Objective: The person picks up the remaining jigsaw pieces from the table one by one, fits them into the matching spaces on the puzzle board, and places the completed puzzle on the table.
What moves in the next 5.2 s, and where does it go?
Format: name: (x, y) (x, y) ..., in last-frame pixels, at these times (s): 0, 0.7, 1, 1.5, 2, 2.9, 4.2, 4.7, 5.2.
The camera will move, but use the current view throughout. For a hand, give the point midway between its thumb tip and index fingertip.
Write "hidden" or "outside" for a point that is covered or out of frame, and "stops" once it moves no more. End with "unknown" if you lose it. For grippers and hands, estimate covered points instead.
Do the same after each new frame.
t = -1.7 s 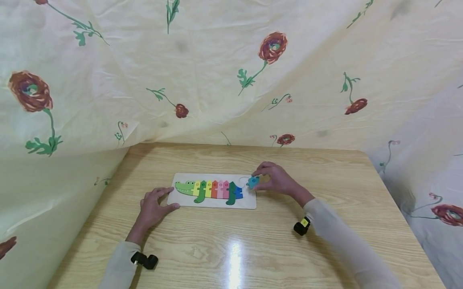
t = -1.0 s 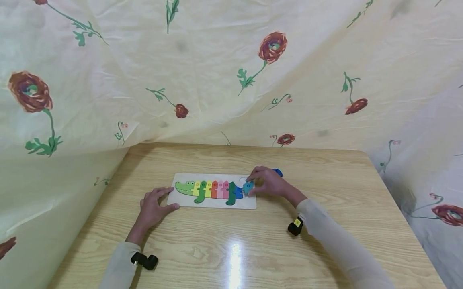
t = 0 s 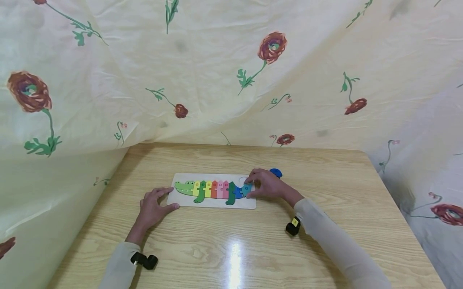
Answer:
right hand: (252, 191) (252, 192) (254, 189) (266, 177) (277, 170) (287, 169) (284, 171) stops

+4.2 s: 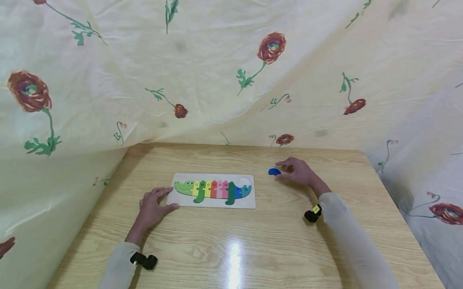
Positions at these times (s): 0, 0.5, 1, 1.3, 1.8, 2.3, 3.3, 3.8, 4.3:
dark blue crocodile tail jigsaw piece: (274, 172) (275, 172) (274, 171) (275, 171) (275, 171) (276, 171) (272, 168) (263, 169) (255, 171)
right hand: (284, 171) (283, 173) (283, 174) (283, 174) (283, 174) (284, 175) (280, 171) (272, 173) (263, 175)

